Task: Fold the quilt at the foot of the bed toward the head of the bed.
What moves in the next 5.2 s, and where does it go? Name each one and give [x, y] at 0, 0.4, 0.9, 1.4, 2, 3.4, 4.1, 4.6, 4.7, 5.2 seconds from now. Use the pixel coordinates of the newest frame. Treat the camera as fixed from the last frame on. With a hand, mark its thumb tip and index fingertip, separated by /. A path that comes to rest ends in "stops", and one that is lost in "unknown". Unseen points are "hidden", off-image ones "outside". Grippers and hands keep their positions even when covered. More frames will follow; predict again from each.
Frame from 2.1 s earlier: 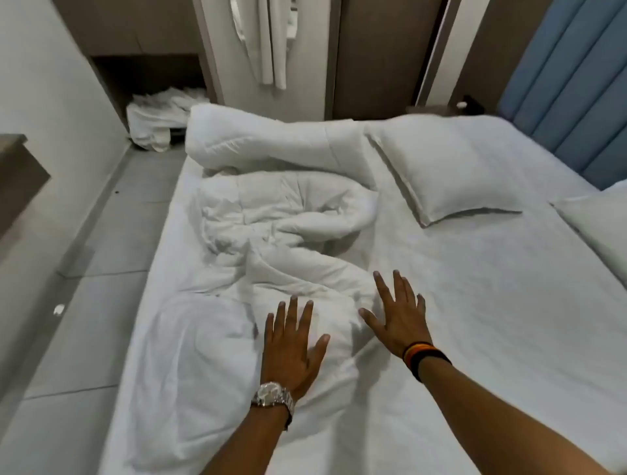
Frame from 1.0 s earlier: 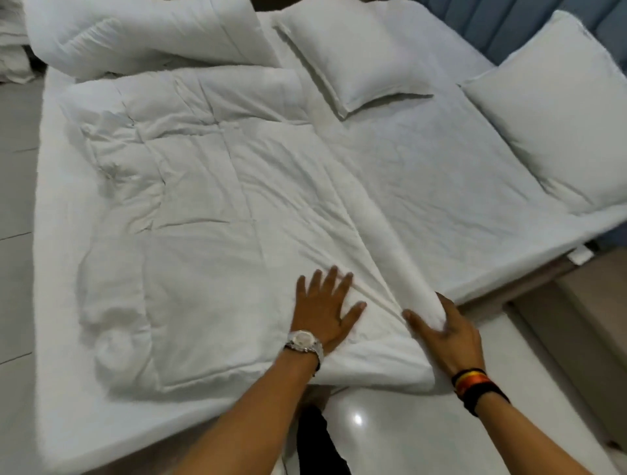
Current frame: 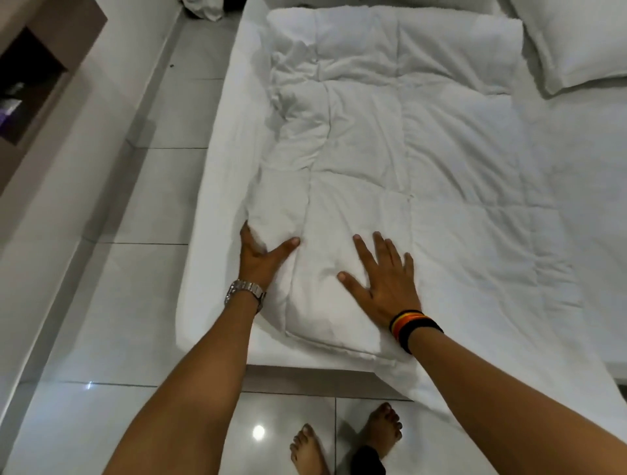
white quilt: [392, 166] [380, 150] [370, 170] [356, 196] [353, 212] [374, 188] [337, 168] [316, 128] [308, 121] [288, 74]
left hand: [300, 241]/[255, 218] [277, 246]/[256, 240] [265, 252]/[217, 226] [265, 378]/[212, 311] [198, 398]/[149, 385] [242, 235]/[213, 217] [225, 235]/[198, 225] [238, 122]/[221, 131] [250, 99]/[233, 109] [235, 97]/[220, 99]
right hand: [343, 272]/[360, 235] [339, 275]/[360, 238] [318, 282]/[342, 239] [293, 322]/[312, 279] [322, 375]/[338, 329] [296, 263]/[317, 225] [269, 266]/[296, 236] [246, 164]/[277, 150] [251, 150]/[280, 140] [249, 135]/[281, 135]

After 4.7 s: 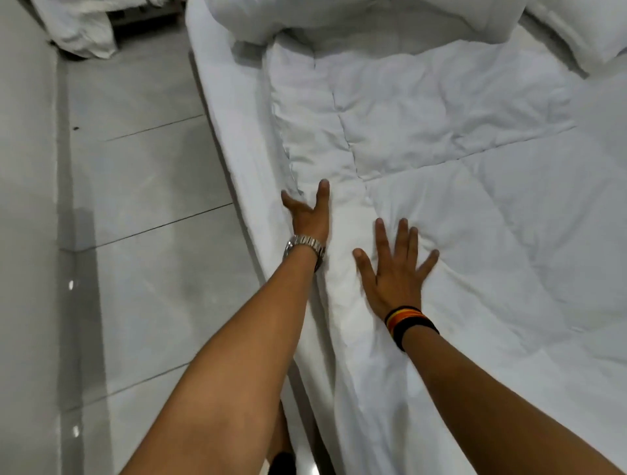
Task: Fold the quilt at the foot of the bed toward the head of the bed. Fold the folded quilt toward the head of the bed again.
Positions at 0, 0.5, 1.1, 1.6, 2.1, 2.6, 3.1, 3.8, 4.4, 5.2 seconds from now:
white quilt: [441, 196] [400, 150] [384, 78] outside outside outside outside outside outside outside
left hand: [325, 180]/[283, 192] [286, 178]/[250, 180] [290, 62]/[266, 76] outside outside outside outside outside outside outside
right hand: [361, 251]/[382, 221] [344, 229]/[372, 212] [329, 93]/[356, 82] outside outside outside outside outside outside outside

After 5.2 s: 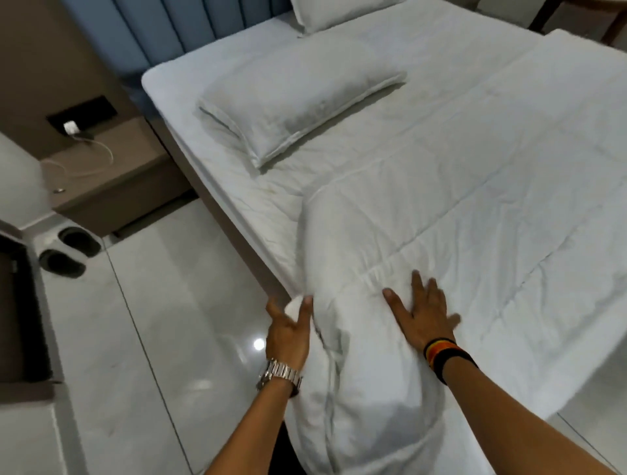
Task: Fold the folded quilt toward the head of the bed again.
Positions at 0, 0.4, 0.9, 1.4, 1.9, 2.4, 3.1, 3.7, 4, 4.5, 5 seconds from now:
white quilt: [470, 225] [444, 193] [405, 185] [405, 208] [412, 209] [429, 243] [429, 259] [433, 264] [419, 247] [389, 230] [389, 249]
left hand: [308, 296]/[275, 293] [326, 191]/[301, 178] [285, 196]/[299, 158] [274, 210]/[289, 174] [251, 218]/[249, 213] [286, 319]/[277, 275] [305, 339]/[307, 290] [308, 346]/[315, 303] [263, 263]/[244, 238] [229, 249]/[230, 236] [253, 268]/[240, 247]
right hand: [386, 291]/[415, 271] [345, 223]/[380, 212] [335, 227]/[381, 227] [332, 279]/[380, 290] [320, 314]/[360, 311] [414, 429]/[487, 460] [357, 375]/[445, 377] outside [356, 384]/[423, 397] [319, 322]/[366, 324] [323, 357]/[373, 382]

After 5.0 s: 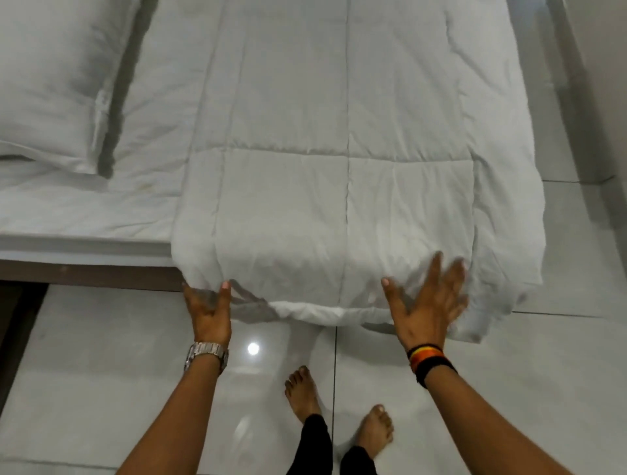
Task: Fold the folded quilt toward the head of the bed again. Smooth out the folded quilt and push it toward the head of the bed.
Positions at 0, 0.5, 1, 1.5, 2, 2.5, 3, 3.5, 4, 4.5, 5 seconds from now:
white quilt: [353, 127] [356, 207] [347, 195] [415, 58] [389, 2] [369, 61] [373, 39] [339, 116] outside outside outside
left hand: [228, 283]/[186, 279] [242, 288]/[250, 289] [321, 378]/[297, 369] [158, 301]/[128, 300] [225, 27]/[216, 35] [234, 144]/[190, 209] [231, 153]/[163, 161] [135, 249]/[42, 273] outside [206, 45]/[164, 106] [246, 39]/[178, 59]
right hand: [386, 281]/[441, 255] [459, 292]/[460, 334] [446, 297]/[434, 302] [601, 281]/outside [494, 42]/[534, 53] [491, 143]/[537, 219] [513, 134]/[587, 169] [535, 247]/outside [487, 6]/outside [462, 65]/[523, 110] [453, 47]/[531, 42]

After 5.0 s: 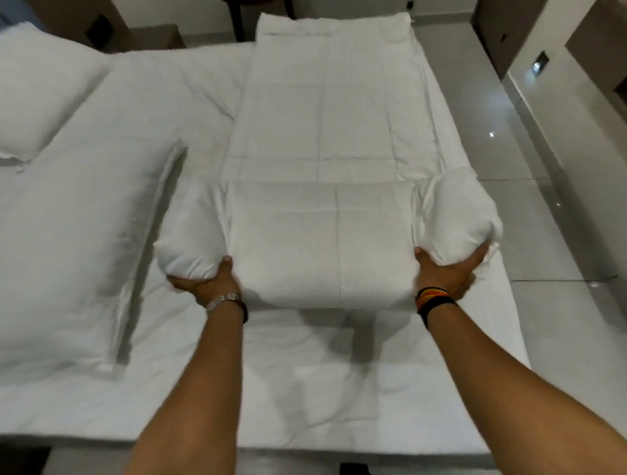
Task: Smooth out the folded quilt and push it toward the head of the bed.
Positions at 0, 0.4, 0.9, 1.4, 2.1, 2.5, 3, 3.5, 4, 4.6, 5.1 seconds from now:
white quilt: [333, 206] [311, 356] [294, 402] [319, 263] [325, 251] [327, 415] [336, 390] [346, 266] [332, 246] [331, 290] [312, 433]
left hand: [233, 255]/[175, 275] [159, 411]/[56, 440] [113, 410]/[65, 377] [214, 288]/[185, 277] [219, 294]/[163, 305] [158, 469]/outside [185, 344]/[131, 305] [286, 264]/[264, 242] [255, 269]/[184, 308] [235, 319]/[174, 312] [185, 415]/[141, 360]
right hand: [416, 249]/[485, 246] [463, 393]/[574, 386] [464, 407]/[574, 369] [398, 286]/[447, 270] [400, 287]/[455, 274] [473, 444]/[553, 419] [440, 370]/[497, 324] [394, 243]/[412, 220] [400, 253]/[464, 263] [430, 304]/[471, 285] [471, 368]/[550, 325]

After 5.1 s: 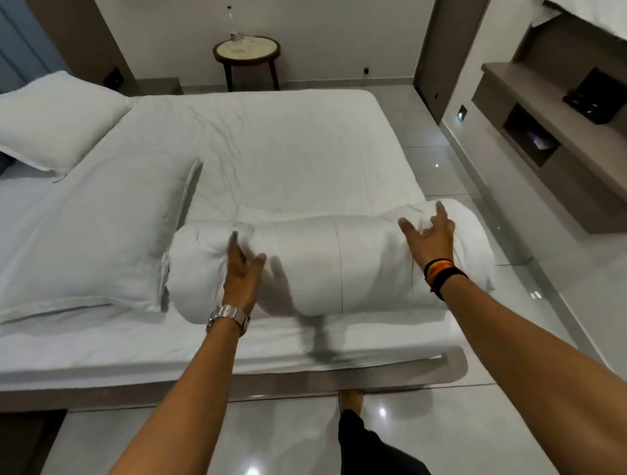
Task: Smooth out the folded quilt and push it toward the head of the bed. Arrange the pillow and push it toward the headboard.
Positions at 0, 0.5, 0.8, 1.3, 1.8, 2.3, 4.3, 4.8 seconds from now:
white quilt: [328, 264] [335, 239] [332, 229] [337, 228] [326, 237] [335, 241] outside outside
left hand: [263, 254]/[238, 232] [308, 222]/[293, 205] [300, 204]/[282, 193] [295, 215]/[270, 199] [303, 218]/[278, 206] [315, 241]/[283, 247] outside outside
right hand: [400, 219]/[434, 204] [368, 225]/[388, 208] [343, 203]/[356, 186] [360, 215]/[367, 189] [356, 232]/[361, 205] [319, 182]/[329, 186] outside/[5, 147] outside

